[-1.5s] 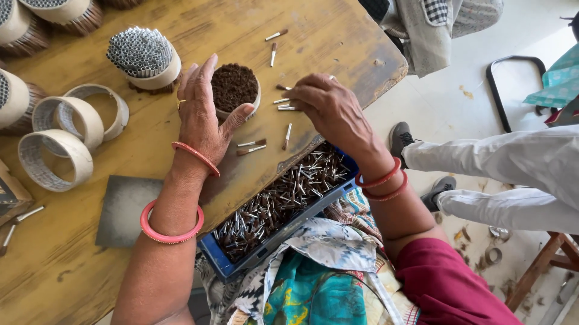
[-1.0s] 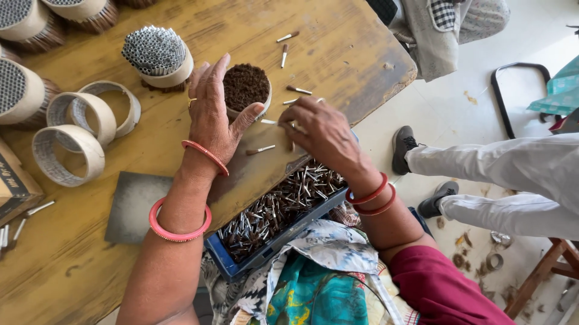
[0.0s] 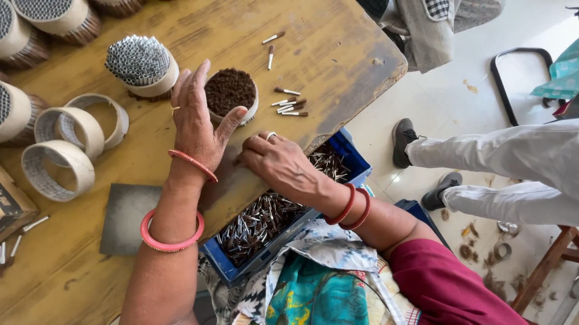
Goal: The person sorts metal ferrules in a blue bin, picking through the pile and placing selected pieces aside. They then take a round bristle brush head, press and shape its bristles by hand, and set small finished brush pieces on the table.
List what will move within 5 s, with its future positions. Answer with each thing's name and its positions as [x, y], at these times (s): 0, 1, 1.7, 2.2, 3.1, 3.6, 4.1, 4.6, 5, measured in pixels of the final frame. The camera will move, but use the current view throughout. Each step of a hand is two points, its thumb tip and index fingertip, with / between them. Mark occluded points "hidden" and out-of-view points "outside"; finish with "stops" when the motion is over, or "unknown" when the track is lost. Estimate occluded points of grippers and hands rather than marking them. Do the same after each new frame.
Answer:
bunch of small metal-ferrule brush tips: [289, 106] [289, 106] [289, 106] [289, 106] [289, 106] [292, 110] [302, 112] [293, 111] [289, 114]
small brush tip with metal ferrule: [287, 91] [293, 91] [267, 105] [293, 96] hidden hidden hidden hidden hidden
small brush tip with metal ferrule: [239, 162] [289, 120] [289, 120] [289, 120] [289, 120] hidden hidden hidden hidden
left hand: [250, 112]/[206, 62] [250, 114]/[208, 67] [252, 117]/[209, 67] [252, 114]/[211, 67] [300, 149]/[293, 98] [266, 121]/[276, 84] [310, 121]/[294, 77] [266, 81]/[272, 56] [273, 82]/[278, 58]
right hand: [248, 169]/[240, 160] [295, 83]/[292, 78] [272, 102]/[274, 95] [294, 44]/[273, 29] [302, 79]/[295, 61] [296, 119]/[293, 94] [316, 94]/[307, 69] [303, 121]/[297, 82] [299, 112]/[296, 104]

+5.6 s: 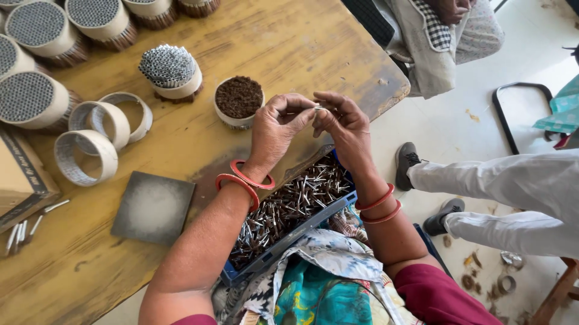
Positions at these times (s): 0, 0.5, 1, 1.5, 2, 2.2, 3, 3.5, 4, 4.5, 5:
round brown bristle bundle in a tape ring: [239, 100] [245, 102] [260, 117] [260, 120] [257, 118] [258, 117] [265, 124] [261, 116] [257, 118] [261, 119] [269, 122]
bunch of small metal-ferrule brush tips: [317, 110] [291, 136] [270, 137] hidden hidden hidden hidden hidden hidden hidden hidden
left hand: [308, 110]/[307, 105] [268, 116]/[229, 72] [273, 145]/[259, 85] [277, 148]/[258, 87] [281, 147]/[243, 77] [283, 148]/[239, 76] [283, 150]/[246, 79] [285, 144]/[236, 75] [279, 144]/[226, 72] [267, 141]/[248, 95] [269, 151]/[253, 95]
right hand: [319, 112]/[316, 100] [292, 135]/[288, 131] [284, 134]/[267, 131] [272, 132]/[264, 133] [272, 129]/[261, 126] [271, 127]/[264, 122] [314, 94]/[287, 76] [256, 151]/[255, 83] [254, 150]/[251, 83] [274, 147]/[255, 89] [282, 150]/[265, 92]

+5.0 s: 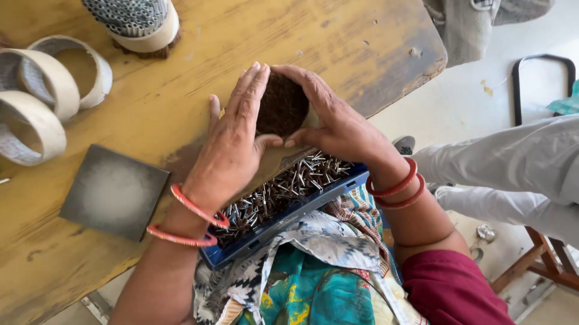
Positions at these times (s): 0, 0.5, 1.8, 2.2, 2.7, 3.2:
round brown bristle bundle in a tape ring: [281, 105] [277, 99] [273, 102] [272, 93] [260, 102] [252, 86]
left hand: [276, 138]/[263, 67] [271, 134]/[264, 65] [252, 131]/[257, 71] [253, 126]/[239, 71] [244, 56]/[248, 69] [242, 124]/[232, 65]
right hand: [292, 141]/[280, 65] [290, 135]/[280, 62] [288, 133]/[268, 63] [294, 128]/[274, 57] [275, 136]/[257, 67] [274, 123]/[257, 52]

